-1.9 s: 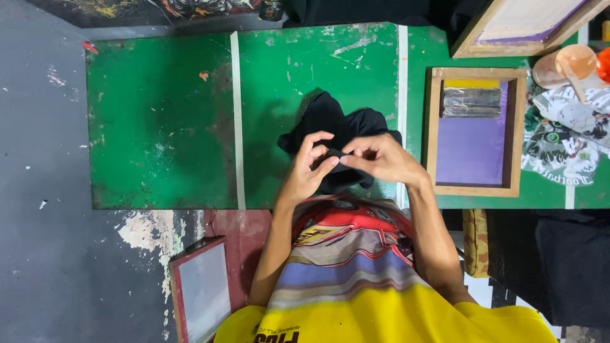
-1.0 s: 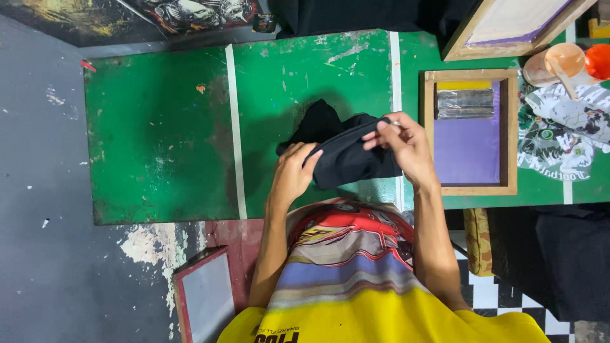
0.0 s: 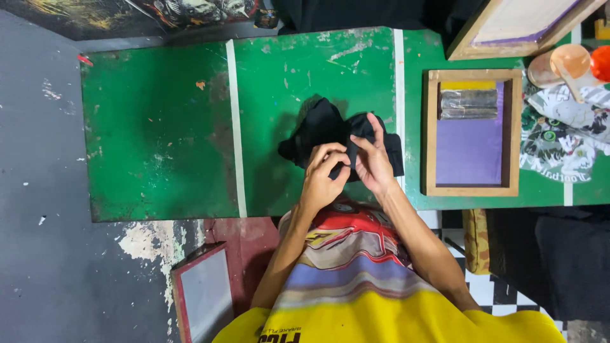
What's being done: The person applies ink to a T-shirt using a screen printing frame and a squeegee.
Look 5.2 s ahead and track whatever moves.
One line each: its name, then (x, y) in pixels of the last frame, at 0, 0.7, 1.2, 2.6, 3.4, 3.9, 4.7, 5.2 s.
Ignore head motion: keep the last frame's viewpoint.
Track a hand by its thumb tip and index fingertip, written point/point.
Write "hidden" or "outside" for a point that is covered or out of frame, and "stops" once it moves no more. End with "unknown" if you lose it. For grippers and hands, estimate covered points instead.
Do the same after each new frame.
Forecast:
black T-shirt: (336, 135) (339, 139) (332, 140) (334, 141) (333, 151) (331, 151) (328, 148) (337, 143)
left hand: (347, 167)/(346, 162) (332, 174)/(324, 140) (303, 135)/(309, 132) (331, 166)/(326, 166) (325, 169)/(325, 164) (318, 169)/(316, 167) (300, 148)/(299, 146) (327, 162)/(326, 157)
right hand: (355, 139)/(369, 112) (367, 125)/(363, 114) (331, 151)/(325, 137) (340, 165)/(341, 166) (350, 168)/(351, 169) (345, 167)/(346, 166) (354, 159)/(355, 153) (338, 168)/(334, 165)

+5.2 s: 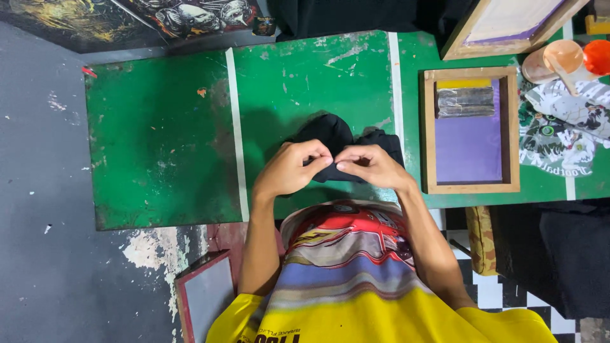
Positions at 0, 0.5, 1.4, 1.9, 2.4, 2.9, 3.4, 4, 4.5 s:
black T-shirt: (338, 143) (335, 148) (335, 141) (336, 141) (334, 137) (335, 141) (330, 135) (334, 136) (327, 132)
left hand: (329, 161)/(328, 157) (313, 161)/(309, 163) (344, 172)/(340, 155) (332, 162)/(333, 155) (339, 154)/(335, 153) (337, 154)/(333, 153) (347, 156)/(342, 154) (331, 149)/(331, 150) (336, 151)/(335, 145)
right hand: (340, 169)/(336, 165) (346, 173)/(349, 177) (349, 159)/(353, 166) (350, 161)/(350, 156) (348, 154)/(349, 153) (356, 158)/(355, 155) (353, 152)/(353, 149) (350, 158)/(350, 150) (341, 148)/(345, 136)

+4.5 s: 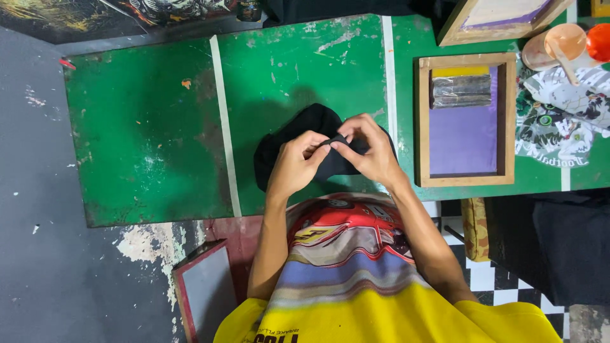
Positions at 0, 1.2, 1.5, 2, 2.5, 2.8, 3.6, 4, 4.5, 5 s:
black T-shirt: (319, 129) (326, 136) (327, 142) (323, 144) (321, 138) (322, 145) (309, 137) (314, 137) (307, 136) (309, 136)
left hand: (328, 148)/(328, 142) (327, 164)/(324, 159) (316, 159)/(313, 150) (303, 156)/(298, 156) (327, 168)/(321, 163) (302, 154)/(299, 148) (349, 180)/(340, 149) (342, 168)/(337, 164) (348, 179)/(342, 147) (343, 189)/(339, 153)
right hand: (334, 146)/(337, 133) (346, 166)/(348, 163) (346, 169)/(348, 168) (350, 169)/(352, 171) (347, 172)/(349, 173) (352, 169)/(355, 171) (350, 165)/(353, 165) (354, 162)/(357, 162) (354, 167)/(356, 166) (354, 174)/(354, 173)

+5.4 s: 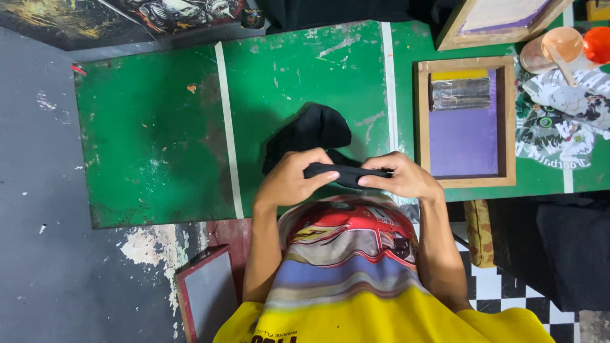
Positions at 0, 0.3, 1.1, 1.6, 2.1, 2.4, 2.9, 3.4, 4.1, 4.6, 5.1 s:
black T-shirt: (316, 141) (315, 142) (322, 141) (327, 141) (323, 141) (327, 144) (329, 144) (325, 142) (337, 140) (337, 133) (331, 130)
left hand: (336, 177)/(329, 171) (341, 189)/(342, 163) (321, 184)/(319, 176) (308, 171)/(302, 177) (318, 166)/(313, 172) (305, 172)/(305, 170) (298, 167)/(293, 157) (322, 190)/(312, 177) (328, 162)/(314, 146) (348, 158)/(343, 141) (355, 161)/(352, 153)
right hand: (364, 184)/(361, 180) (351, 185)/(350, 179) (347, 155)/(354, 121) (382, 119)/(384, 116) (342, 163)/(345, 157) (376, 145)/(379, 137) (384, 128)/(390, 110) (340, 164)/(347, 160) (387, 131)/(386, 132) (380, 132)/(379, 132) (361, 165)/(354, 148)

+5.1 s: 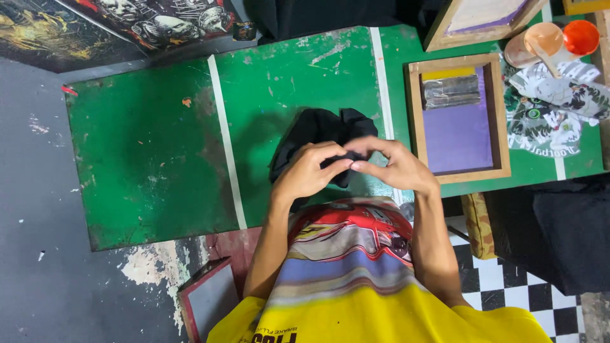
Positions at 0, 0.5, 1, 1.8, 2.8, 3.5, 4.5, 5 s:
black T-shirt: (324, 135) (328, 138) (337, 155) (326, 158) (317, 151) (325, 160) (372, 105) (319, 115)
left hand: (349, 164)/(346, 156) (337, 166)/(334, 157) (319, 170)/(311, 170) (315, 161)/(312, 163) (323, 162)/(319, 161) (324, 162)/(322, 144) (294, 121)/(297, 102) (313, 168)/(307, 152)
right hand: (355, 167)/(348, 151) (342, 173)/(345, 144) (406, 135)/(409, 132) (367, 132)/(370, 128) (326, 170)/(324, 151) (332, 157)/(349, 164) (527, 96)/(514, 70) (393, 139)/(406, 141)

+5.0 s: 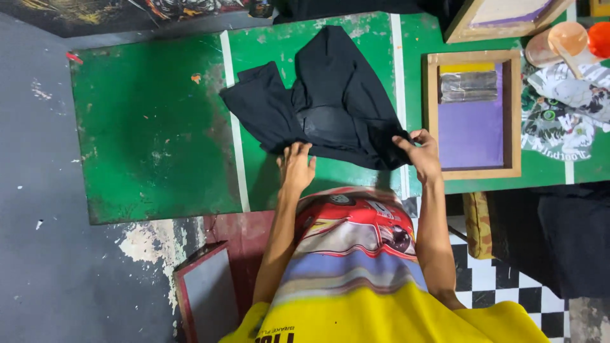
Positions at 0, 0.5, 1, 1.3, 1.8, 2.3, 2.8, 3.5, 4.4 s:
left hand: (315, 160)/(310, 144) (296, 125)/(296, 122) (276, 159)/(267, 147) (354, 143)/(352, 134) (359, 144)/(357, 139) (357, 146)/(354, 140) (352, 147)/(349, 142) (346, 150)/(345, 147) (332, 149)/(331, 147)
right hand: (398, 135)/(411, 138) (399, 157)/(408, 154) (403, 128)/(399, 127) (376, 143)/(379, 147) (369, 146)/(377, 121) (380, 136)/(382, 133) (367, 138)/(370, 135) (369, 135)/(371, 140) (378, 136)/(378, 134)

